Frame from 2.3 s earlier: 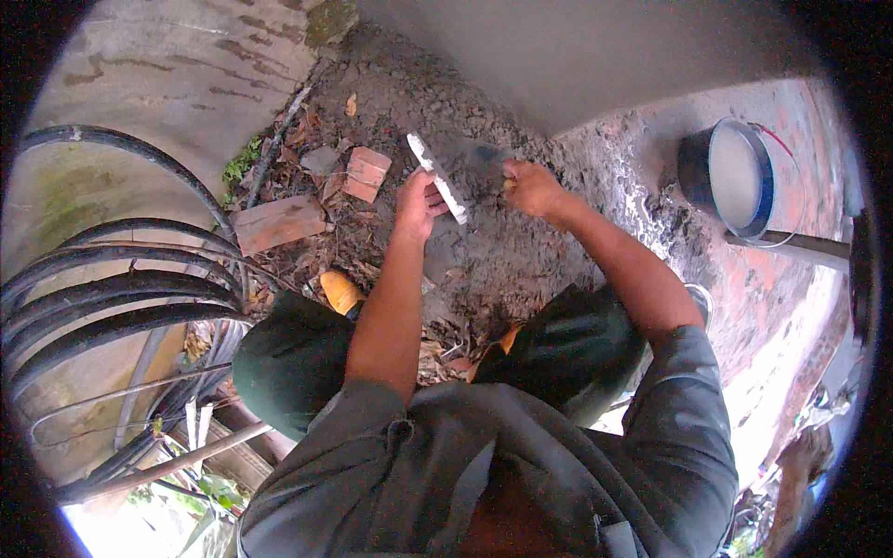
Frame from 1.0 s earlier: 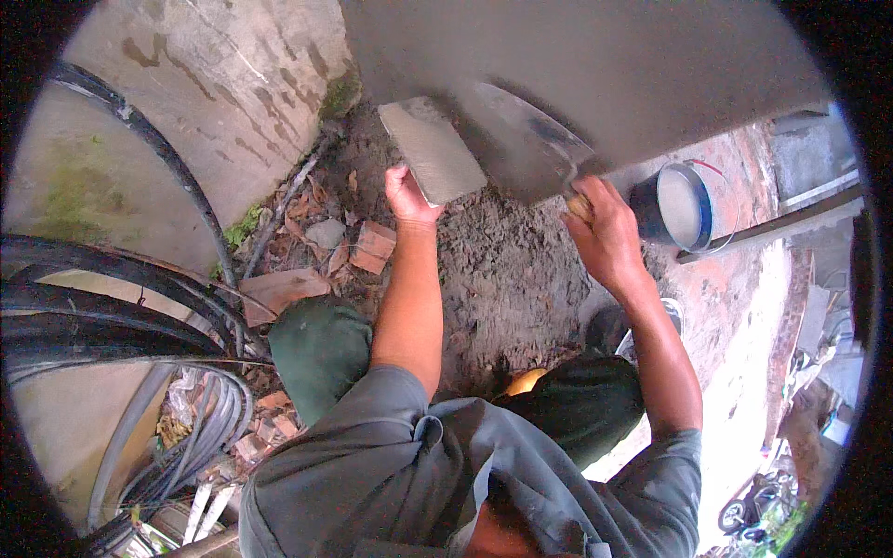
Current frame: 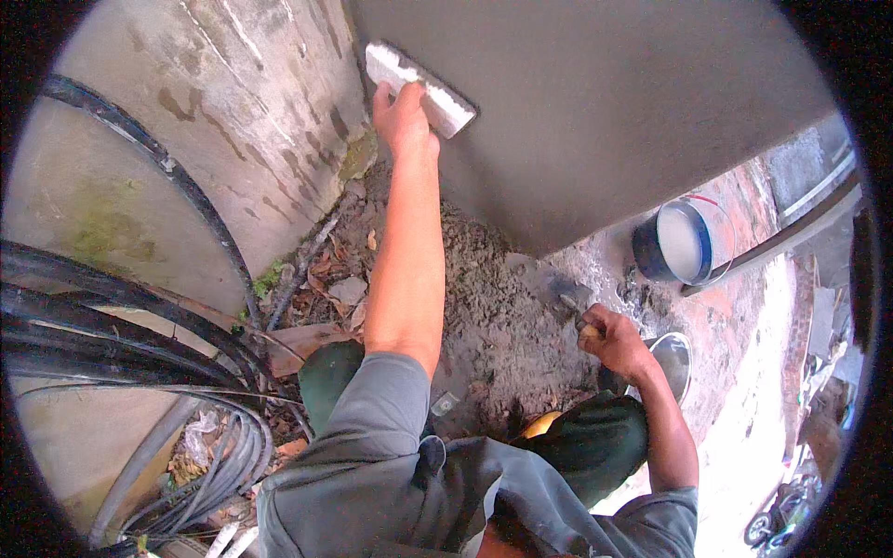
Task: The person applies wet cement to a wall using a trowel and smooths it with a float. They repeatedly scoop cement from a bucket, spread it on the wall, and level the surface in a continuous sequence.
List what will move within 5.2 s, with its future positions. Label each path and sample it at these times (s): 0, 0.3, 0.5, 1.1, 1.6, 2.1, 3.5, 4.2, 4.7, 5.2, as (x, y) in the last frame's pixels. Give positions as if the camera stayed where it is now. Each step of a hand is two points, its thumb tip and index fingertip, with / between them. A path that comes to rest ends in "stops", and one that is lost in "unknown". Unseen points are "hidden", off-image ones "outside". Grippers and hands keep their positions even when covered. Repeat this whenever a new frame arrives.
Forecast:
white foam plastering float: (421, 88) (455, 30) (431, 123) (440, 130) (427, 140) (416, 149) outside (368, 13) outside outside
steel trowel with wooden handle: (569, 300) (567, 288) (573, 290) (566, 295) (566, 304) (575, 312) (545, 295) stops
left hand: (418, 87)/(391, 79) (460, 50)/(409, 14) (438, 115)/(414, 105) (440, 126)/(412, 124) (429, 140)/(399, 135) (414, 142)/(396, 144) outside (384, 35)/(339, 1) outside unknown
right hand: (586, 346)/(590, 330) (581, 339)/(584, 321) (585, 342)/(586, 324) (582, 340)/(586, 323) (582, 347)/(584, 331) (591, 358)/(594, 343) (573, 330)/(571, 314) (573, 327)/(571, 312) (576, 330)/(578, 316) (569, 326)/(568, 310)

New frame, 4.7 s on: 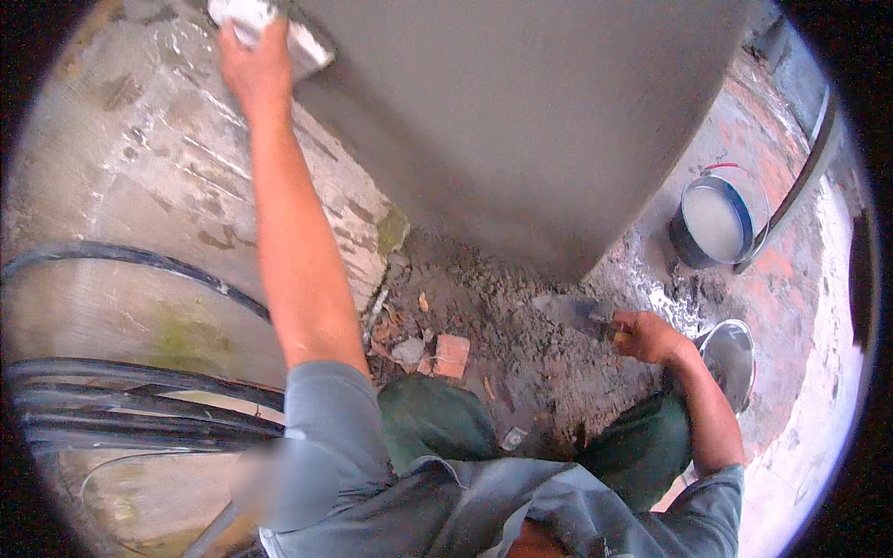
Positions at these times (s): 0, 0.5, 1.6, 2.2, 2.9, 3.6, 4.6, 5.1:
white foam plastering float: (272, 31) (275, 0) (377, 65) (405, 143) (421, 191) (414, 62) (600, 105) outside
left hand: (288, 31)/(241, 24) outside (405, 74)/(335, 62) outside (425, 184)/(400, 190) (439, 40)/(363, 24) (626, 129)/(579, 63) outside

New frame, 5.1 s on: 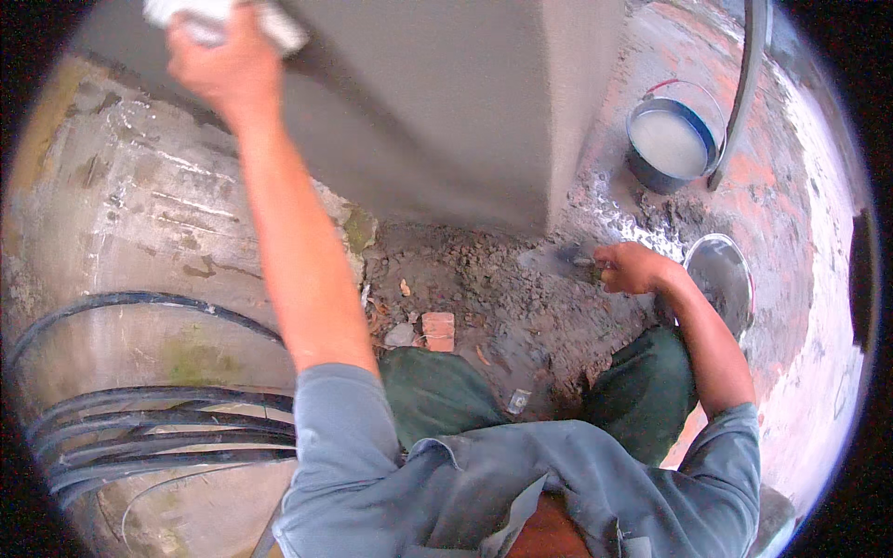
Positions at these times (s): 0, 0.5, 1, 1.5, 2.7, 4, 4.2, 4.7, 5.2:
white foam plastering float: (226, 18) (289, 37) (211, 93) (389, 197) (400, 214) (384, 207) (393, 270) (500, 323) (503, 301)
steel trowel with wooden handle: (567, 261) (564, 262) (577, 265) (583, 271) (623, 281) (605, 239) (557, 248) (531, 279) (547, 281)
left hand: (262, 13)/(203, 15) outside/(194, 1) (230, 81)/(182, 91) (384, 192)/(381, 196) (387, 209)/(394, 207) (370, 209)/(374, 199) (383, 268)/(388, 259) (491, 320)/(500, 319) (484, 308)/(494, 295)
right hand: (609, 286)/(605, 272) (605, 285)/(602, 272) (609, 285)/(605, 273) (611, 293)/(606, 276) (649, 313)/(642, 292) (638, 255)/(632, 244) (594, 263)/(587, 252) (560, 297)/(554, 285) (564, 300)/(561, 290)

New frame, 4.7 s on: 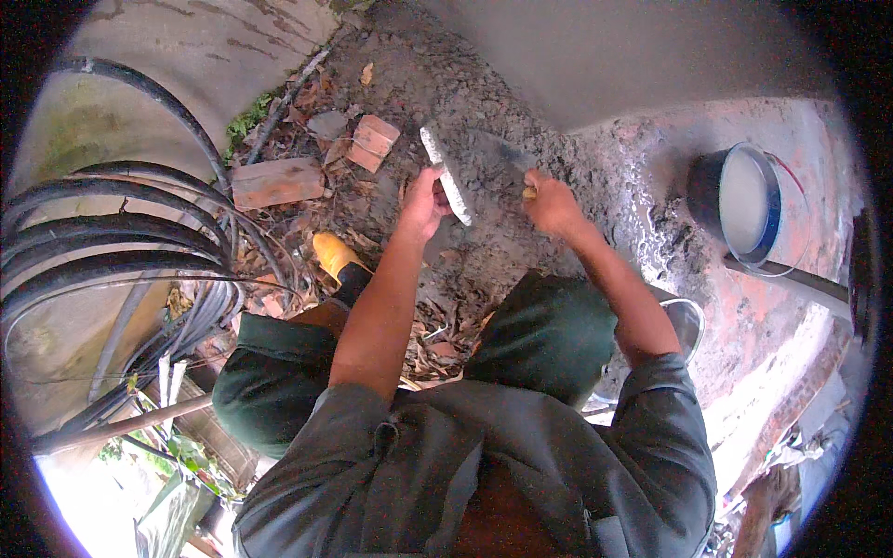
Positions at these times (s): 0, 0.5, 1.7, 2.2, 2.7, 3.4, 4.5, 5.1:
white foam plastering float: (445, 176) (466, 159) (409, 52) (386, 87) (401, 100) (402, 98) (442, 125) (459, 140)
steel trowel with wooden handle: (511, 158) (527, 175) (542, 156) (570, 201) (674, 355) (645, 335) (633, 366) (597, 175)
left hand: (438, 167)/(449, 170) (440, 153)/(461, 145) (360, 68)/(394, 42) (366, 75)/(381, 63) (381, 91)/(400, 84) (385, 86)/(403, 81) (418, 120)/(438, 113) (422, 140)/(453, 129)
right hand: (525, 199)/(528, 183) (528, 208)/(533, 195) (561, 210)/(567, 186) (584, 251)/(583, 229) (664, 403)/(667, 398) (618, 373)/(630, 362) (624, 411)/(627, 407) (607, 281)/(622, 254)

